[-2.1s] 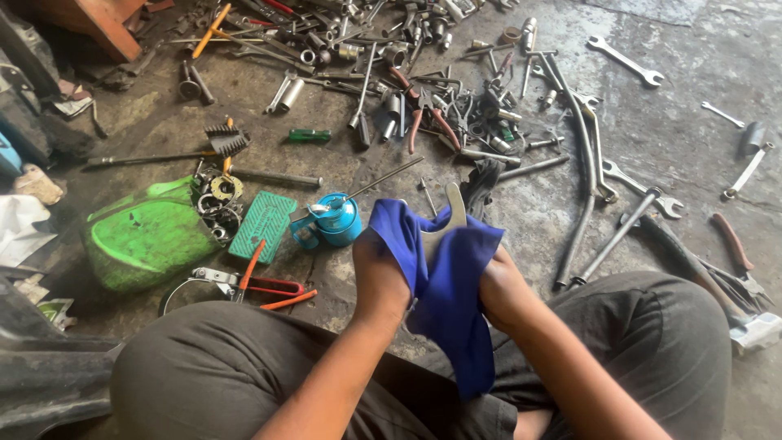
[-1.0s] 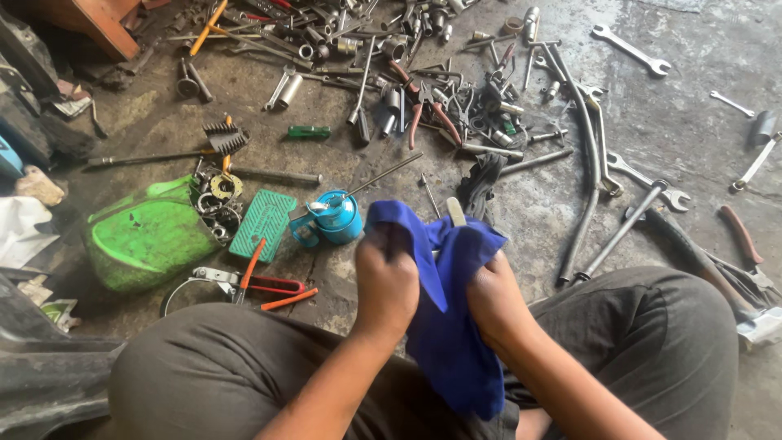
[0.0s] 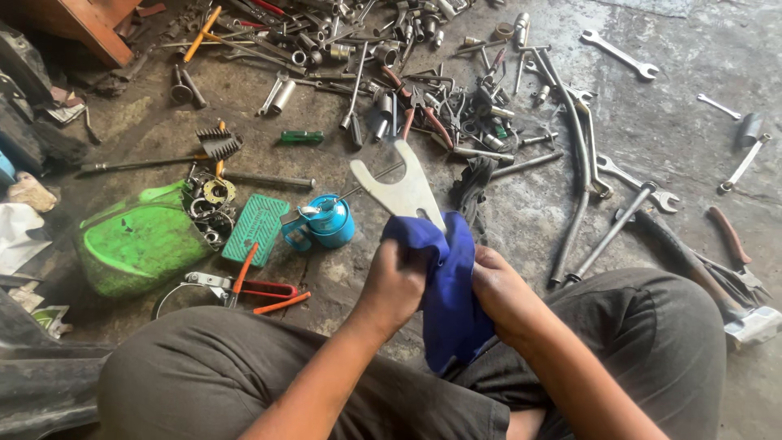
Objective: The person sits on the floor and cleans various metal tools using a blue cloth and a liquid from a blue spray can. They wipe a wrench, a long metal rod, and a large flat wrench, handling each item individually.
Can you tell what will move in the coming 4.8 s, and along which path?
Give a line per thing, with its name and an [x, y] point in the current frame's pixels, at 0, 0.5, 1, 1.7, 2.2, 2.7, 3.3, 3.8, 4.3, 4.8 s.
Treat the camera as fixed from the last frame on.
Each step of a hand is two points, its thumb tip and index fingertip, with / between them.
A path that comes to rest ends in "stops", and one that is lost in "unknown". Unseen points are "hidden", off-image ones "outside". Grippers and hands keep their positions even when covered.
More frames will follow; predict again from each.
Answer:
blue cloth: [445, 284] [409, 258] [394, 256] [406, 269] [397, 275] [464, 278] [460, 309] [449, 292] [446, 275] [431, 274]
large flat forked wrench with slotted handle: [413, 205] [390, 199] [378, 202] [408, 221] [385, 233] [444, 247] [450, 274] [445, 304] [433, 298] [419, 298]
left hand: [428, 246]/[433, 245] [379, 222]/[396, 241] [363, 224]/[377, 220] [361, 208]/[372, 192] [340, 195]/[353, 206] [440, 244]/[444, 248] [434, 261]/[444, 269] [425, 267]/[439, 263] [416, 259]/[434, 251] [394, 227]/[413, 245]
right hand: [456, 263]/[439, 262] [433, 279]/[430, 257] [428, 290]/[428, 256] [447, 284]/[429, 233] [433, 295]/[413, 251] [469, 239]/[451, 238] [480, 244]/[467, 264] [464, 247]/[454, 253] [462, 245]/[455, 249] [453, 246]/[439, 260]

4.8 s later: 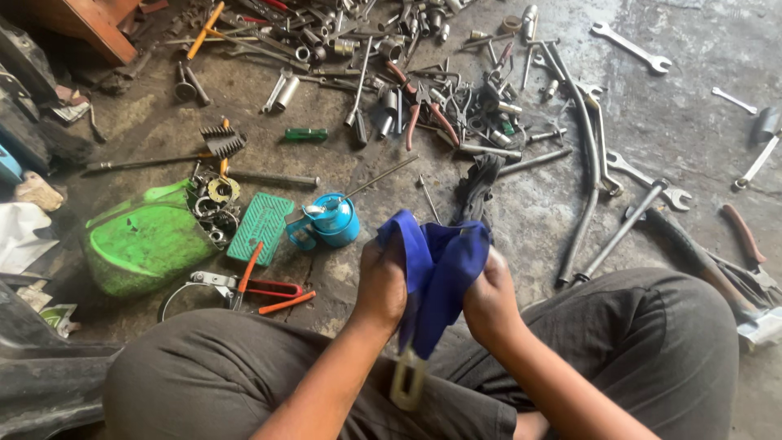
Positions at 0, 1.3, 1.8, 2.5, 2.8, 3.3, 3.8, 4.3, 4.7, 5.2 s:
blue cloth: [437, 275] [457, 255] [455, 266] [430, 274] [392, 272] [428, 258] [401, 244] [386, 264] [430, 245] [467, 281]
large flat forked wrench with slotted handle: [425, 299] [446, 280] [440, 282] [425, 249] [374, 222] [412, 240] [400, 223] [366, 206] [414, 170] [389, 180]
left hand: [399, 228]/[419, 245] [425, 241]/[427, 247] [406, 218]/[412, 243] [387, 214]/[394, 232] [321, 182]/[343, 203] [381, 219]/[388, 238] [364, 206]/[373, 229] [317, 188]/[333, 205] [366, 222]/[373, 212] [365, 193]/[404, 172]
right hand: [460, 246]/[446, 261] [471, 224]/[458, 221] [462, 229]/[452, 231] [425, 265]/[412, 263] [406, 314]/[395, 306] [440, 252]/[433, 230] [436, 290]/[447, 264] [422, 288]/[417, 277] [494, 225]/[471, 215] [477, 234]/[455, 234]

